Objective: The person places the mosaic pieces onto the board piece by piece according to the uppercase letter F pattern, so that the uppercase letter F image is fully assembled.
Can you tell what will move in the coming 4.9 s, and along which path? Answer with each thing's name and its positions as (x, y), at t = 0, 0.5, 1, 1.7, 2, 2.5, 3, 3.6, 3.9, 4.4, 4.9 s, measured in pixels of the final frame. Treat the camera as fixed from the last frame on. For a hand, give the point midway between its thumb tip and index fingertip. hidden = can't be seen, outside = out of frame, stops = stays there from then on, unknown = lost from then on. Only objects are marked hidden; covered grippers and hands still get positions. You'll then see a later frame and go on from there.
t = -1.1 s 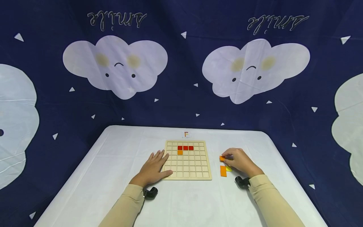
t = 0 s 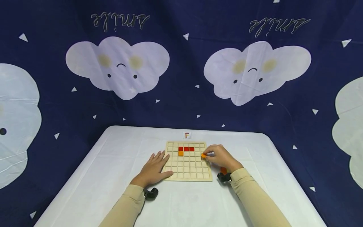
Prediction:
orange square tile: (204, 156) (198, 156) (195, 157) (184, 159) (182, 159) stops
right hand: (205, 156) (199, 156) (196, 157) (185, 159) (182, 159) (181, 159) (181, 159) (182, 159) (187, 158) (210, 156) (223, 160)

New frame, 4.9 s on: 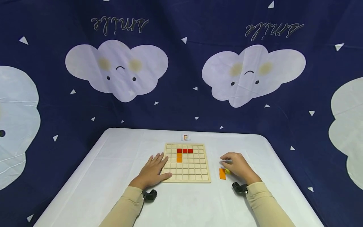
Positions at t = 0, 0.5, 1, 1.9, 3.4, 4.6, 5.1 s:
orange square tile: (222, 172) (222, 172) (222, 171) (221, 170) (215, 165) (195, 163) (185, 165)
right hand: (222, 162) (223, 168) (222, 170) (223, 170) (216, 165) (196, 163) (186, 166)

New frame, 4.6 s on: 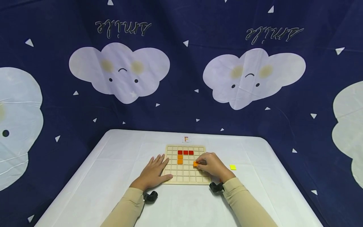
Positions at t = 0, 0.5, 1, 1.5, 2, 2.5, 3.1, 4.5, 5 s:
orange square tile: (196, 165) (186, 167) (180, 167) stops
orange square tile: (223, 179) (223, 179) (223, 179) (223, 179) (223, 179) (223, 179) (223, 179) (223, 178) (218, 170)
right hand: (197, 164) (187, 167) (181, 167) (180, 167) (182, 167) (185, 167) (213, 165) (224, 178) (219, 171)

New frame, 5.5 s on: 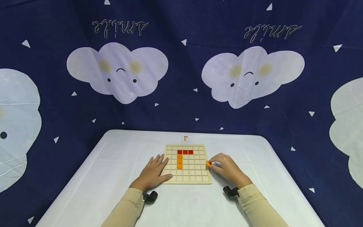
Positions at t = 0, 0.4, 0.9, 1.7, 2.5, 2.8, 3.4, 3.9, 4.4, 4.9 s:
orange square tile: (209, 164) (201, 163) (192, 166) (181, 171) stops
right hand: (209, 165) (202, 165) (193, 167) (181, 172) (179, 173) (179, 173) (184, 170) (212, 166) (228, 172) (228, 173)

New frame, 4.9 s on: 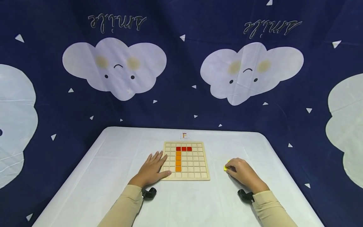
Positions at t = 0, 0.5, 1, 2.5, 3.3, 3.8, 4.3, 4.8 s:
yellow square tile: (226, 169) (225, 168) (222, 165) (193, 159) (184, 158) stops
right hand: (227, 170) (226, 169) (223, 166) (193, 160) (183, 159) (184, 158) (201, 156) (227, 162)

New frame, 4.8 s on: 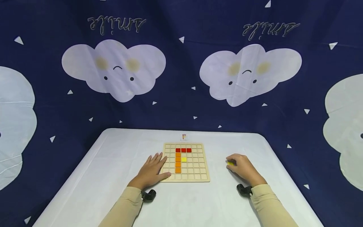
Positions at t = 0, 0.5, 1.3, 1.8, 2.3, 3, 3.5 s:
yellow square tile: (230, 164) (231, 164) (227, 163) (222, 160) (215, 157) (201, 155) (190, 159)
right hand: (227, 163) (231, 165) (227, 163) (223, 159) (217, 156) (201, 154) (191, 158)

